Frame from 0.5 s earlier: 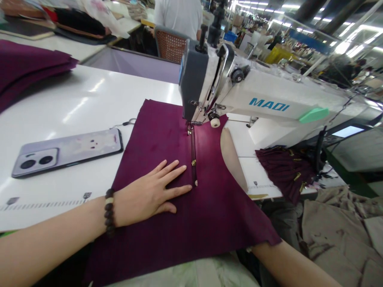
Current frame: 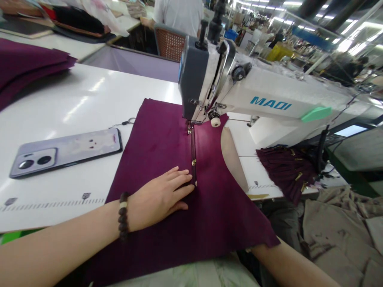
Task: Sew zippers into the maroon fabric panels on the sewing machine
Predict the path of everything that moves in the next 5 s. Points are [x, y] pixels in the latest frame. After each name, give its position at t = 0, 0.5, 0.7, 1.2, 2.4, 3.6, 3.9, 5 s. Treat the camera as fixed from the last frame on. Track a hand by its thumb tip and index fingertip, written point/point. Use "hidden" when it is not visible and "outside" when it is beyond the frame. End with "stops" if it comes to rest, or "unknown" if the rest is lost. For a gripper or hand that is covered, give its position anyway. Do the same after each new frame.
maroon fabric panel: [180, 187] [179, 187] [181, 184] [180, 183] [180, 175] [175, 151] [175, 148] [175, 145]
taupe lining piece with zipper: hidden [232, 157] [232, 157] [232, 153] [229, 149] [226, 137] stops
left hand: [189, 203]/[195, 189] [189, 206]/[195, 190] [189, 205]/[194, 190] [193, 204]/[197, 189] [191, 192]/[195, 179] [187, 159]/[192, 153] [186, 157]/[192, 149] [191, 166]/[193, 151]

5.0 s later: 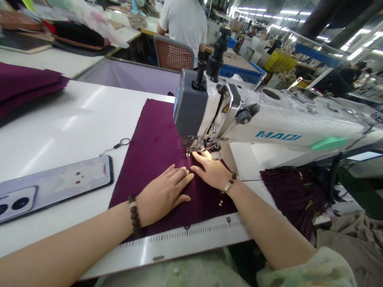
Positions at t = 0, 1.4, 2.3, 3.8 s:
maroon fabric panel: [174, 171] [173, 170] [173, 170] [172, 152]
left hand: [190, 197]/[193, 177] [191, 202]/[193, 177] [188, 201]/[193, 179] [187, 180]/[191, 164]
right hand: [192, 166]/[190, 153] [193, 168]/[191, 152] [195, 164]/[191, 153] [197, 153]/[195, 157]

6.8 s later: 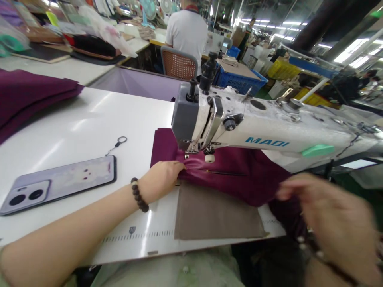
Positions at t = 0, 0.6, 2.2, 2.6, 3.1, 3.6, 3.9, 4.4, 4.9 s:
maroon fabric panel: [224, 169] [225, 163] [225, 177] [223, 175] [217, 176] [219, 175] stops
left hand: [174, 171]/[183, 170] [187, 174]/[188, 164] unknown
right hand: [254, 199]/[236, 194] [188, 207]/[186, 174] [199, 172]/[195, 161] [194, 182]/[190, 165] [272, 79]/[269, 83] [262, 146]/[257, 167] [194, 170]/[192, 159] stops

